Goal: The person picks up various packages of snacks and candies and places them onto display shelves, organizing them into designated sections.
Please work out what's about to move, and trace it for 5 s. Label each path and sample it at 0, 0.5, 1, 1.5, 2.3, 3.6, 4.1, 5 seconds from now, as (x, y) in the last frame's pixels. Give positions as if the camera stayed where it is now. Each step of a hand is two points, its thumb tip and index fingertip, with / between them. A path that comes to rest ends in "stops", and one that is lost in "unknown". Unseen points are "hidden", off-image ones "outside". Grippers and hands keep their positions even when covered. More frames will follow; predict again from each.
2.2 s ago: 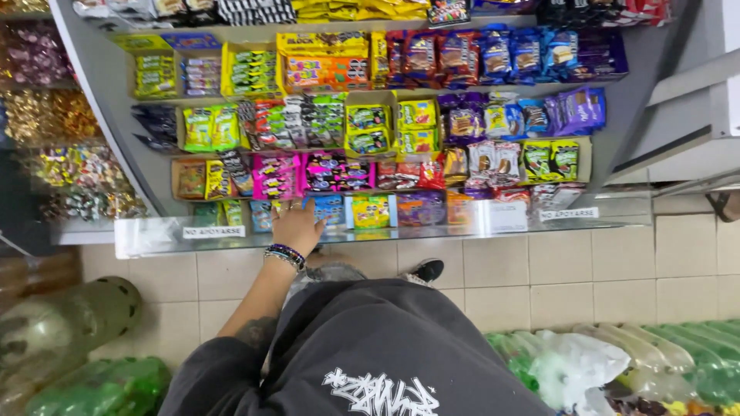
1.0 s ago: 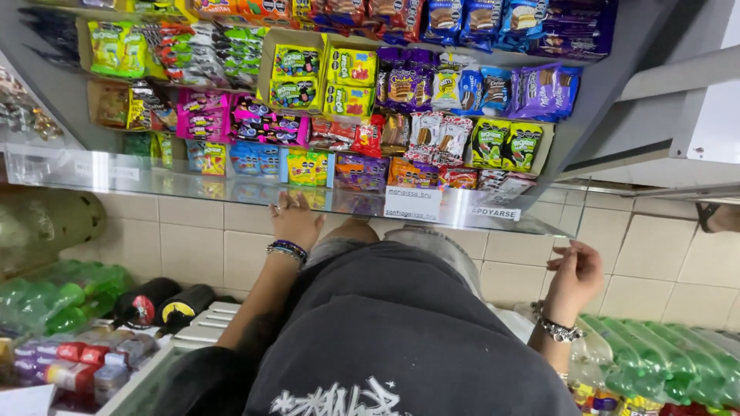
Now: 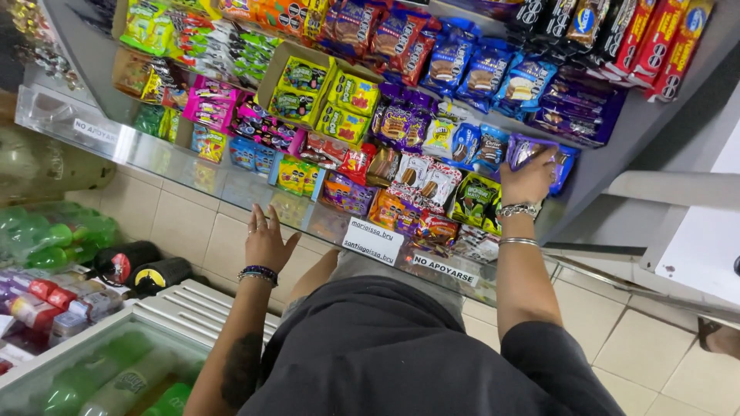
bunch of red and yellow nougat bars: (680, 49) (680, 49) (687, 38) (682, 32) (556, 196) (245, 148) (214, 130) (145, 140)
left hand: (301, 234)/(269, 207) (280, 312)/(287, 325) (288, 285)/(300, 288) outside (438, 262)/(436, 190) (264, 175)/(233, 166) (226, 147)/(183, 137) (199, 166)/(170, 140)
right hand: (503, 168)/(557, 150) (615, 124)/(604, 119) (695, 53)/(652, 62) (701, 51)/(650, 56) (563, 215)/(607, 208) unknown

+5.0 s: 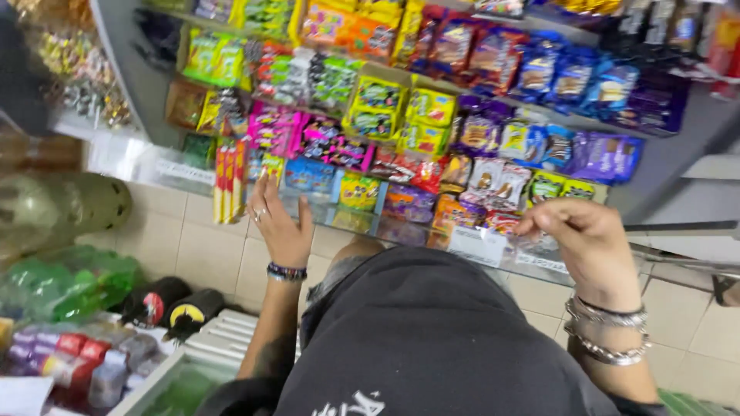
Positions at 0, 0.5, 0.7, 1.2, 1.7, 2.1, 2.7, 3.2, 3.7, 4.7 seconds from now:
bunch of red and yellow nougat bars: outside outside outside outside (496, 220) (387, 201) (284, 191) (259, 169) (245, 157) (231, 173)
bunch of red and yellow nougat bars: (714, 28) (714, 28) (714, 28) (714, 28) hidden hidden hidden hidden hidden (731, 18)
left hand: (302, 197)/(273, 176) (420, 237)/(412, 220) (418, 245)/(415, 229) (432, 237)/(433, 229) (505, 187)/(496, 170) (395, 180)/(403, 164) (333, 188)/(327, 172) (281, 163)/(266, 142) (266, 160)/(225, 154) (343, 236)/(330, 222)
right hand: (538, 217)/(530, 228) (722, 94)/(686, 112) (732, 55)/(707, 73) (707, 143)/(734, 152) (485, 248)/(515, 226) (441, 225)/(447, 213) (367, 243)/(364, 232) (389, 239)/(385, 232) (413, 246)/(409, 236) (705, 47)/(678, 55)

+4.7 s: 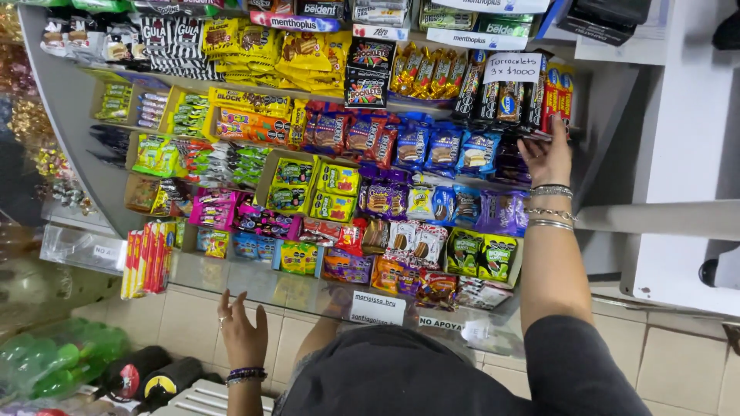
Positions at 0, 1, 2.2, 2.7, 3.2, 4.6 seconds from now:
bunch of red and yellow nougat bars: (557, 96) (581, 116) (258, 283) (242, 289) (200, 276) (184, 267)
left hand: (258, 307)/(246, 295) (276, 317)/(271, 307) (288, 264)/(284, 240) (248, 262)/(206, 246) (214, 243)/(166, 233) (196, 259)/(191, 266)
right hand: (558, 117)/(550, 122) (585, 137)/(599, 141) (319, 298)/(335, 267) (276, 289)/(289, 274) (233, 278)/(245, 265) (227, 281)/(239, 280)

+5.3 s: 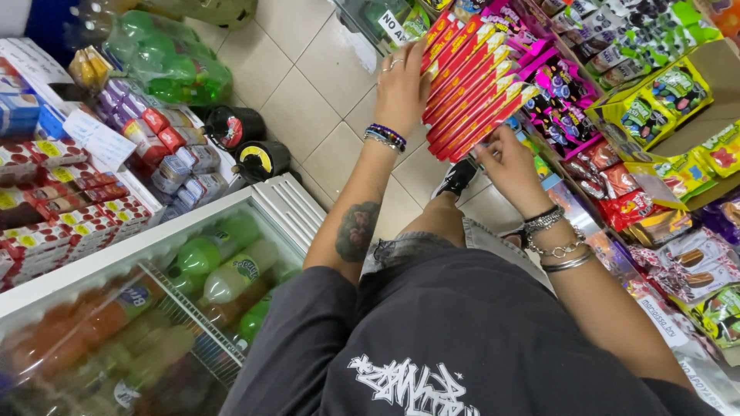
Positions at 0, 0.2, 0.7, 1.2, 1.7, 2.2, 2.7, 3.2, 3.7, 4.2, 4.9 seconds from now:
bunch of red and yellow nougat bars: (437, 49) (440, 44) (423, 62) (423, 62) (423, 62) (423, 62) (423, 62) (423, 62) (440, 40) (438, 57) (438, 57)
bunch of black snack bars: hidden hidden hidden outside outside outside outside (593, 222) (520, 133) (518, 138) (539, 138)
left hand: (431, 74)/(423, 41) (434, 75)/(426, 36) (554, 207)/(564, 189) (594, 269)/(602, 263) (588, 293)/(591, 280) (589, 298)/(591, 288) (563, 283)/(566, 271) (525, 198)/(532, 185) (426, 57)/(421, 32) (398, 60)/(400, 47) (505, 177)/(521, 165)
right hand: (474, 146)/(484, 142) (485, 161)/(492, 149) (599, 236)/(598, 223) outside outside outside outside (581, 239)/(614, 210) (500, 140)/(544, 125) (526, 148)/(549, 140) (671, 223)/(674, 212)

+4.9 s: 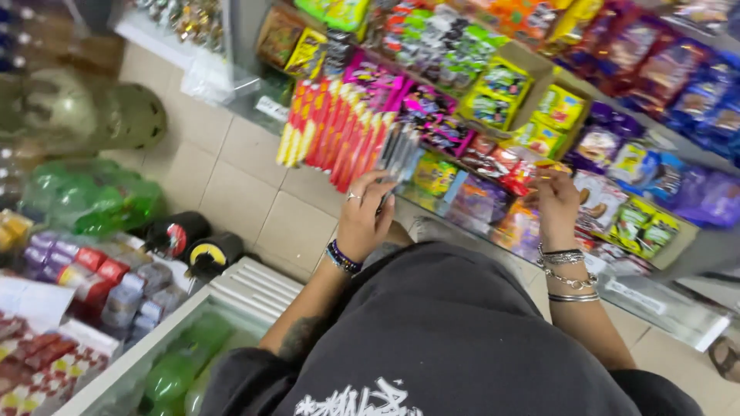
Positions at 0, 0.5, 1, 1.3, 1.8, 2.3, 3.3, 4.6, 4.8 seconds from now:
bunch of black snack bars: outside outside outside outside outside (659, 222) (411, 158) (423, 172) (423, 172)
snack bar with handwritten price sign: outside outside outside outside outside (694, 207) (669, 291) (720, 290) (720, 290)
left hand: (388, 198)/(394, 185) (483, 229)/(496, 223) (513, 246)/(518, 238) (515, 247)/(519, 237) (527, 239)/(524, 231) (668, 220)/(645, 187) (428, 166)/(418, 142) (459, 212)/(444, 186) (465, 202)/(446, 180)
right hand: (540, 181)/(539, 172) outside outside outside outside (646, 233)/(642, 206) (642, 301)/(634, 316) outside outside

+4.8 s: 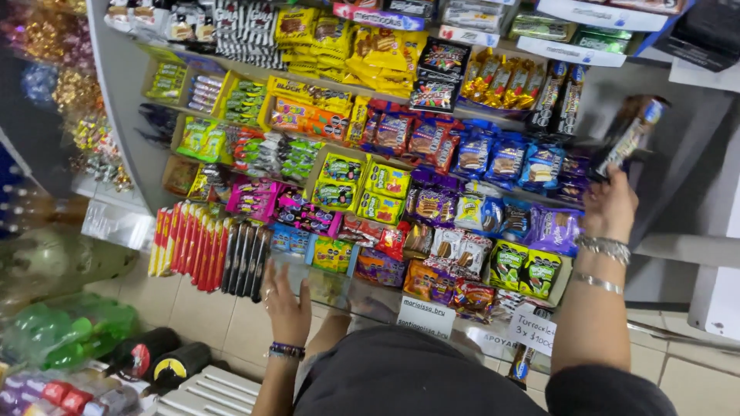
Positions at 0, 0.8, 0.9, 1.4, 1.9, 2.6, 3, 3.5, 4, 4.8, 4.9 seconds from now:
bunch of black snack bars: (629, 136) (305, 261) (306, 251) (286, 249) (292, 261) stops
bunch of black snack bars: (571, 101) (571, 101) (571, 101) (571, 101) (571, 101) (608, 134) (397, 266) (338, 255) (322, 251) stops
bunch of black snack bars: (548, 96) (548, 96) (548, 96) (548, 96) (548, 96) (548, 96) (548, 96) (548, 96) (548, 96) (597, 99) (597, 113)
left hand: (306, 281)/(290, 264) (324, 275)/(303, 252) (324, 273)/(305, 251) (308, 256)/(281, 234) (327, 276)/(302, 252) (338, 285)/(323, 265) (406, 285)/(378, 244) (355, 268)/(329, 246) (346, 267)/(314, 242) (348, 289)/(336, 265) (353, 285)/(342, 262)
right hand: (605, 166)/(603, 170) (343, 303)/(346, 286) (358, 310)/(359, 295) (426, 285)/(427, 271) (587, 135)/(586, 140) (589, 152)/(591, 158) (399, 286)/(405, 275) (404, 321)/(397, 303) (504, 205)/(499, 205) (603, 104)/(595, 107) (603, 121)/(595, 120)

